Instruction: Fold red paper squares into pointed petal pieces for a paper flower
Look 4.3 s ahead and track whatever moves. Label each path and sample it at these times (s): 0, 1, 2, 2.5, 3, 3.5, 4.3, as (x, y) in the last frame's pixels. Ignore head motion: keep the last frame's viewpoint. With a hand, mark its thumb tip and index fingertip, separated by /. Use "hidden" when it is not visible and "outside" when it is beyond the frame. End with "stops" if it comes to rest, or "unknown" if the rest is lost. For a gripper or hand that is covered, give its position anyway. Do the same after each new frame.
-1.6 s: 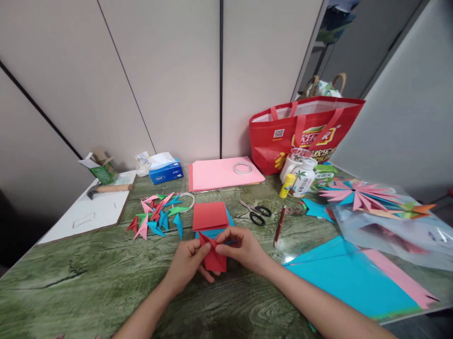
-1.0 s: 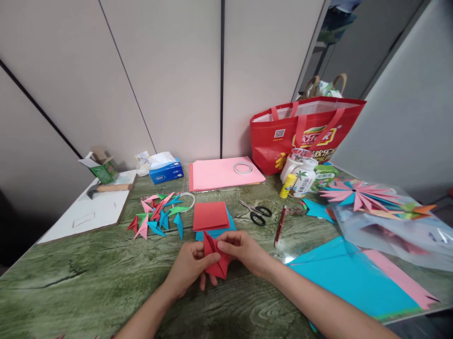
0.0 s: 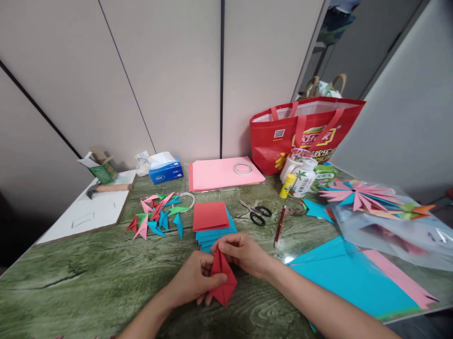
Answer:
red folded paper petal: (222, 277) (218, 273) (221, 270) (220, 273) (218, 269) (216, 265) (222, 275)
left hand: (226, 278)/(221, 285) (225, 276)/(218, 282) (230, 266)/(226, 280) (230, 268)/(228, 280) (231, 265)/(225, 274) (226, 265)/(221, 274) (231, 270)/(234, 287)
right hand: (220, 246)/(214, 251) (219, 246)/(213, 242) (219, 248)/(217, 240) (220, 251)/(216, 241) (217, 248)/(214, 243) (218, 246)/(211, 243) (218, 254)/(215, 247)

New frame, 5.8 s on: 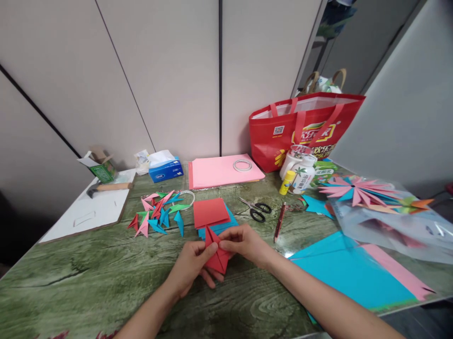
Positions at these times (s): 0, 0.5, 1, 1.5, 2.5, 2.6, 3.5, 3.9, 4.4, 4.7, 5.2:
red folded paper petal: (217, 252) (217, 252) (220, 260) (222, 262) (228, 269) (228, 270) (227, 269) (220, 258) (220, 263) (215, 255) (216, 250)
left hand: (220, 244)/(223, 257) (223, 247)/(222, 260) (228, 257)/(224, 273) (231, 259)/(226, 277) (239, 267)/(234, 285) (239, 268)/(234, 286) (239, 268)/(233, 284) (228, 253)/(225, 269) (213, 240)/(208, 262) (202, 234)/(205, 254) (202, 232)/(211, 244)
right hand: (219, 245)/(217, 245) (218, 246)/(218, 246) (220, 240)/(223, 253) (217, 242)/(222, 249) (219, 240)/(230, 255) (219, 240)/(230, 256) (217, 239)/(229, 254) (217, 242)/(223, 253) (214, 247)/(222, 256) (216, 242)/(224, 249) (217, 239)/(222, 246)

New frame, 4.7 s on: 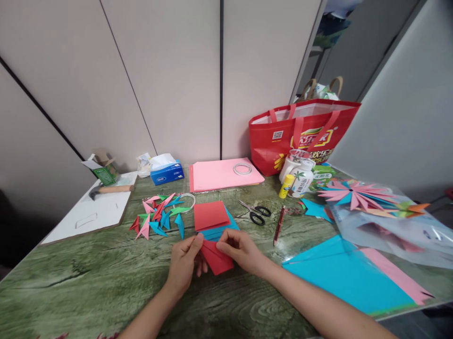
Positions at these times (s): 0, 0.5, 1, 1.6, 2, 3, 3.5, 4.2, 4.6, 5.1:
red folded paper petal: (216, 257) (217, 252) (217, 248) (214, 249) (215, 250) (213, 252) (216, 260) (210, 235) (212, 237) (208, 239)
left hand: (203, 236)/(205, 256) (203, 234)/(212, 246) (215, 243)/(214, 248) (211, 245)/(208, 239) (213, 245)/(212, 239) (211, 245)/(213, 249) (213, 249)/(213, 254) (210, 241)/(202, 234) (214, 244)/(213, 241) (213, 239)/(211, 238)
right hand: (217, 243)/(224, 251) (218, 241)/(223, 248) (221, 236)/(225, 238) (220, 243)/(216, 237) (218, 245)/(216, 238) (220, 244)/(217, 246) (219, 248)/(216, 253) (221, 248)/(218, 245) (216, 248)/(218, 235) (215, 243)/(216, 242)

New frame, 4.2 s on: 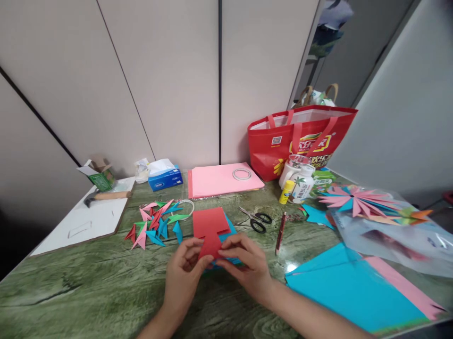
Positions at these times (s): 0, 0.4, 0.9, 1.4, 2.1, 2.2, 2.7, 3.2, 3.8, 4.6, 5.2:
red folded paper petal: (211, 246) (213, 248) (208, 250) (207, 250) (206, 257) (204, 257) (204, 257) (209, 266) (208, 256) (211, 259) (209, 253)
left hand: (210, 253)/(202, 245) (215, 255)/(213, 252) (213, 250)/(211, 248) (215, 253)/(213, 243) (215, 255)/(210, 254) (212, 254)/(207, 252) (207, 256)/(205, 249) (216, 262)/(211, 262) (219, 255)/(215, 261) (225, 266)/(220, 255) (219, 256)/(216, 243)
right hand: (222, 260)/(219, 257) (217, 260)/(218, 245) (215, 255)/(217, 252) (218, 250)/(222, 256) (216, 258)/(221, 261) (216, 257)/(217, 258) (221, 260)/(213, 261) (216, 256)/(220, 269) (216, 253)/(221, 264) (216, 254)/(221, 265) (213, 264)/(215, 255)

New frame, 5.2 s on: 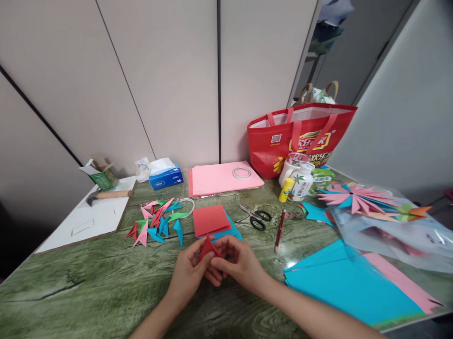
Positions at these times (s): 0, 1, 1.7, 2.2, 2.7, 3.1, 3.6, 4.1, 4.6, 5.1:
red folded paper petal: (209, 250) (215, 252) (217, 249) (219, 254) (219, 250) (216, 253) (215, 259) (215, 257) (215, 251) (221, 249)
left hand: (218, 252)/(215, 240) (214, 248)/(216, 267) (215, 250)/(219, 262) (220, 253)/(216, 265) (219, 254)/(216, 264) (216, 249)/(218, 257) (218, 252)/(215, 260) (218, 254)/(216, 261) (216, 251)/(213, 257) (219, 251)/(215, 257)
right hand: (212, 260)/(215, 251) (216, 252)/(213, 254) (217, 248)/(219, 253) (215, 250)/(218, 256) (218, 248)/(219, 253) (217, 251)/(221, 253) (214, 254)/(219, 257) (216, 252)/(219, 253) (218, 248)/(220, 248) (213, 258)/(216, 252)

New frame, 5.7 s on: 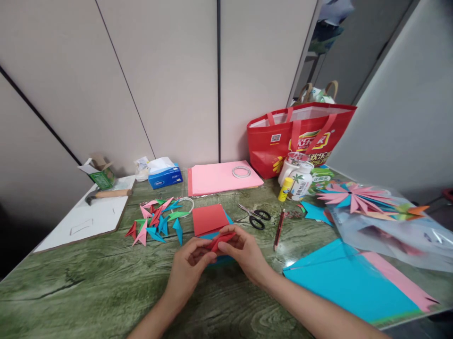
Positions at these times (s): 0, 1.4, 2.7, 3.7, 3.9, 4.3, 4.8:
red folded paper petal: (219, 242) (218, 252) (221, 251) (216, 249) (215, 250) stops
left hand: (216, 254)/(213, 246) (212, 258)/(211, 255) (214, 254)/(215, 258) (215, 253)/(218, 251) (214, 254)/(217, 252) (211, 249)/(213, 246) (214, 255)/(214, 246)
right hand: (220, 246)/(221, 237) (214, 258)/(213, 256) (215, 255)/(215, 256) (217, 253)/(222, 252) (218, 254)/(223, 255) (222, 246)/(225, 247) (219, 248)/(223, 241)

